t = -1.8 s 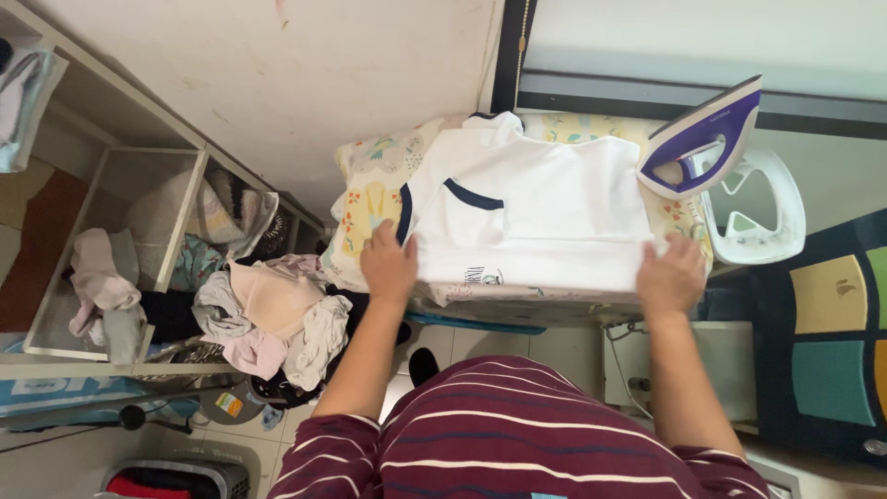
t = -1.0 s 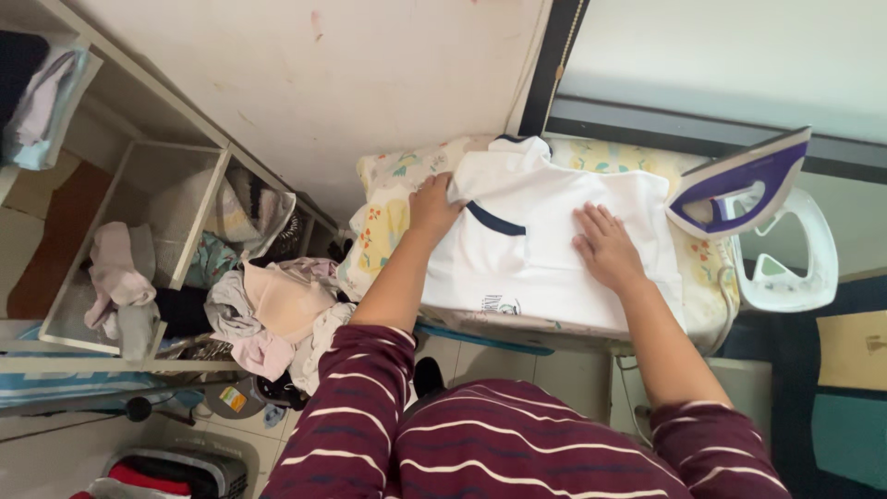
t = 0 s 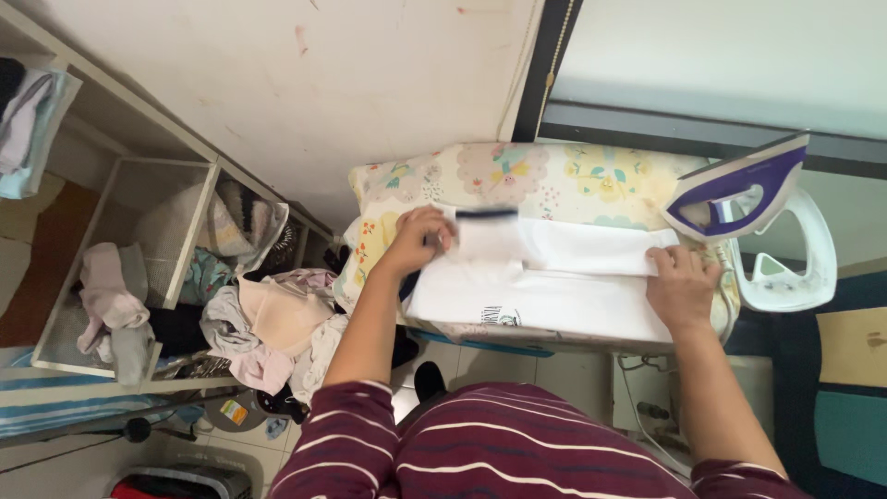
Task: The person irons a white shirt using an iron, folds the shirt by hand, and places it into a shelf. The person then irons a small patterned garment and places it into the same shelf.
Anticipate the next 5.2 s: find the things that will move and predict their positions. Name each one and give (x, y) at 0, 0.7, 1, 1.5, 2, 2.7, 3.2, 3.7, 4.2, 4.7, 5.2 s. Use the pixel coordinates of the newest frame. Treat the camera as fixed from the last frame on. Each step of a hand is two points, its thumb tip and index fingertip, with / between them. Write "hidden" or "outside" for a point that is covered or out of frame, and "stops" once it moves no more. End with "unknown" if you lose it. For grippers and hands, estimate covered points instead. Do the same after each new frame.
white T-shirt with navy trim: (543, 274) (550, 275) (553, 276) (553, 276) (553, 267) (547, 271) (550, 272) (541, 270) (477, 250) (491, 251) (543, 211)
left hand: (442, 253)/(449, 244) (428, 292)/(451, 292) (454, 210)/(441, 193) (458, 213)/(455, 202) (482, 238)/(494, 223) (510, 262)/(506, 247) (563, 288)/(551, 236) (542, 244)/(545, 214) (451, 227)/(445, 196) (460, 247)/(463, 239) (478, 182)/(489, 171)
right hand: (656, 270)/(650, 256) (679, 288)/(659, 277) (665, 243)/(655, 223) (631, 247)/(642, 233) (536, 284)/(529, 247) (639, 264)/(650, 254) (651, 263)/(673, 253) (625, 221)/(637, 203) (502, 245)/(513, 215) (526, 254)/(543, 255) (567, 262)/(543, 235)

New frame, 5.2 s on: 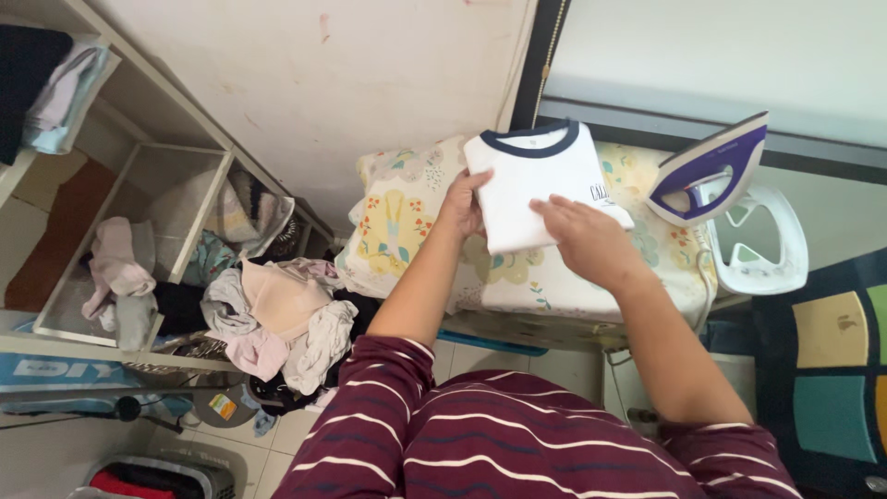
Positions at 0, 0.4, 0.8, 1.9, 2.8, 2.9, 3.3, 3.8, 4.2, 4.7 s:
white T-shirt with navy trim: (538, 187) (522, 223) (541, 231) (524, 236) (524, 236) (524, 236) (524, 236) (529, 236) (512, 227) (410, 260)
purple and white iron: (708, 175) (708, 175) (708, 175) (518, 233) (546, 244) (539, 227) (634, 187) (670, 190) (661, 188) (661, 188)
left hand: (478, 166)/(488, 160) (522, 260)/(511, 226) (500, 263)/(488, 230) (489, 284)/(443, 244) (486, 239)/(475, 211) (500, 247)/(487, 215) (498, 254)/(481, 222) (494, 249)/(464, 227) (473, 233)/(461, 239) (357, 275)/(360, 276)
right hand: (559, 234)/(537, 208) (538, 258)/(542, 231) (615, 246)/(634, 227) (477, 230)/(510, 213) (517, 241)/(543, 229) (516, 228)/(535, 208) (616, 176)/(639, 166) (681, 192)/(687, 190) (546, 243)/(574, 237) (429, 245)/(437, 218)

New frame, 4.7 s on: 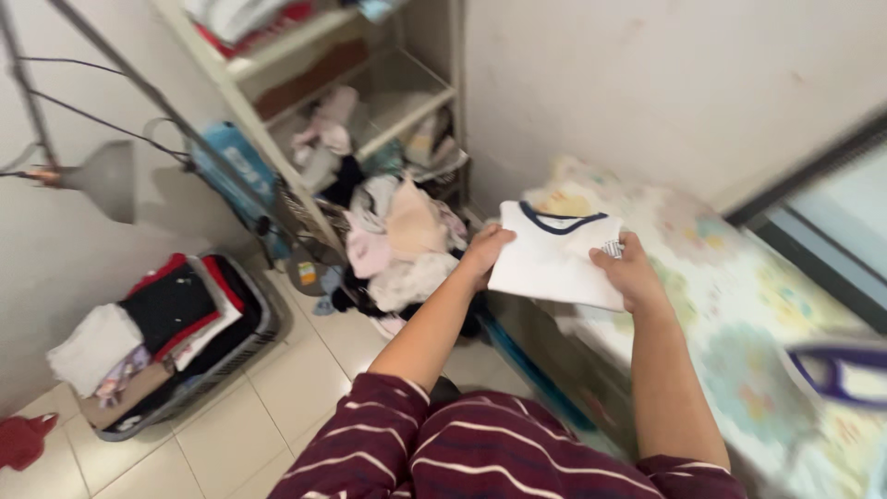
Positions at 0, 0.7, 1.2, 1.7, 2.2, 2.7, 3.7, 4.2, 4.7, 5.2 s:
white T-shirt with navy trim: (557, 255) (377, 95) (243, 19) (239, 37) (250, 89) (250, 89) (250, 89) hidden hidden hidden
small white patterned underwear: (371, 201) (371, 201) (371, 201) (371, 201) (371, 201) (370, 194) (540, 229) (639, 276) (621, 300) (630, 300)
left hand: (514, 235)/(514, 238) (314, 98)/(277, 44) (209, 23)/outside (229, 53)/(207, 33) (357, 244)/(348, 241) (349, 264)/(345, 260) (508, 198)/(515, 182) (608, 254)/(606, 241) (623, 248)/(628, 245) (637, 239)/(634, 238)
right hand: (593, 252)/(610, 237) (396, 72)/(399, 40) outside (312, 32)/(313, 21) (390, 205)/(391, 191) (364, 205)/(362, 205) (584, 243)/(600, 222) (672, 283)/(690, 266) (670, 309)/(663, 317) (670, 332)/(689, 315)

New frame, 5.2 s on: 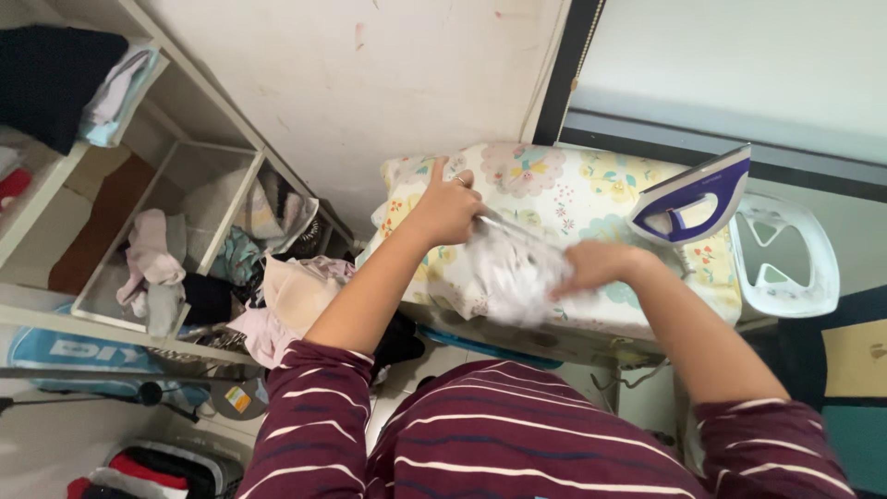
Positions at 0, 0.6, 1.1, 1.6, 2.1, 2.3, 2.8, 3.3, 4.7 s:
small white patterned underwear: (516, 269) (528, 244) (529, 235) (536, 191) (523, 253) (512, 249) (505, 242) (500, 244) (510, 245)
left hand: (478, 225)/(477, 224) (482, 203)/(480, 205) (468, 213)/(483, 209) (470, 216)/(492, 195) (525, 222)/(505, 196) (491, 226)/(504, 194) (468, 248)/(470, 225) (464, 284)/(463, 270) (489, 239)/(482, 225)
right hand: (558, 284)/(566, 255) (586, 232)/(576, 232) (582, 240)/(587, 237) (598, 221)/(592, 199) (541, 215)/(546, 211) (527, 224)/(525, 206) (554, 255)/(559, 237) (548, 291)/(545, 282) (544, 235)/(547, 218)

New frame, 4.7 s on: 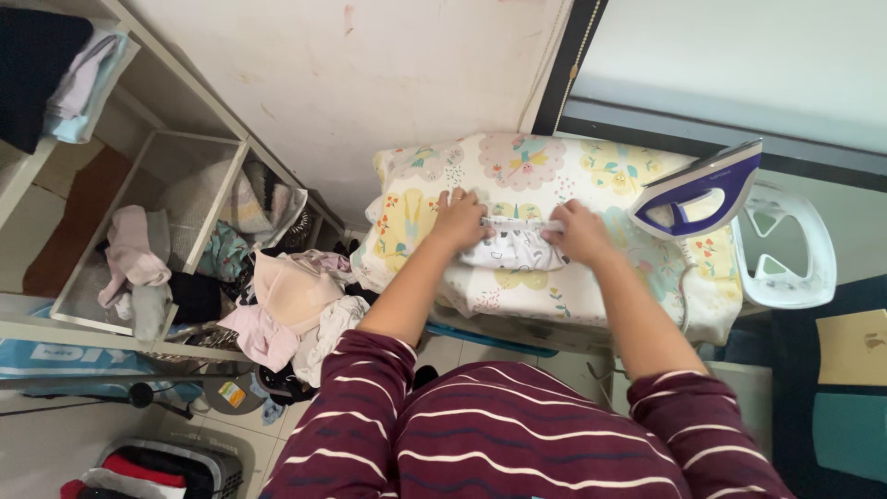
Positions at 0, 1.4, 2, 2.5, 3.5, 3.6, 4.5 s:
small white patterned underwear: (514, 244) (516, 243) (519, 240) (595, 249) outside outside hidden
left hand: (490, 235)/(482, 221) (475, 215)/(457, 196) (509, 261)/(514, 233) (573, 232)/(572, 229) outside outside (780, 297)/(796, 294)
right hand: (547, 231)/(550, 213) (568, 230)/(585, 216) (544, 262)/(545, 222) (602, 254)/(596, 236) outside outside (834, 324)/(848, 312)

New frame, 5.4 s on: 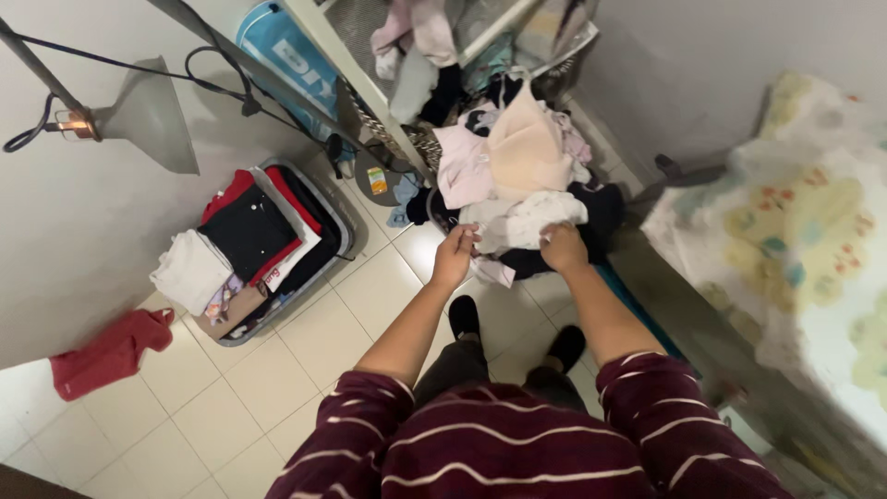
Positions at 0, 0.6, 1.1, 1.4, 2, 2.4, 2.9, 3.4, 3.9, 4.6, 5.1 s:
plain off-white garment: (524, 222) (467, 206) (540, 184) (543, 181) (474, 187) (505, 180) (493, 200) (470, 208) (504, 204) (492, 206) (462, 198)
left hand: (469, 233)/(476, 230) (438, 236)/(442, 232) (498, 187)/(497, 164) (449, 171)/(443, 162) (400, 105)/(429, 92) (453, 193)/(446, 168) (411, 143)/(417, 123) (377, 147)/(368, 123) (461, 179)/(468, 178) (427, 142)/(445, 155) (360, 79)/(386, 72)
right hand: (538, 236)/(539, 229) (501, 187)/(498, 180) (589, 124)/(577, 114) (692, 83)/(690, 70) (538, 152)/(525, 147) (572, 80)/(546, 100) (564, 115)/(575, 131) (560, 140)/(548, 142) (567, 89)/(557, 90) (556, 150)/(539, 137) (506, 173)/(505, 170)

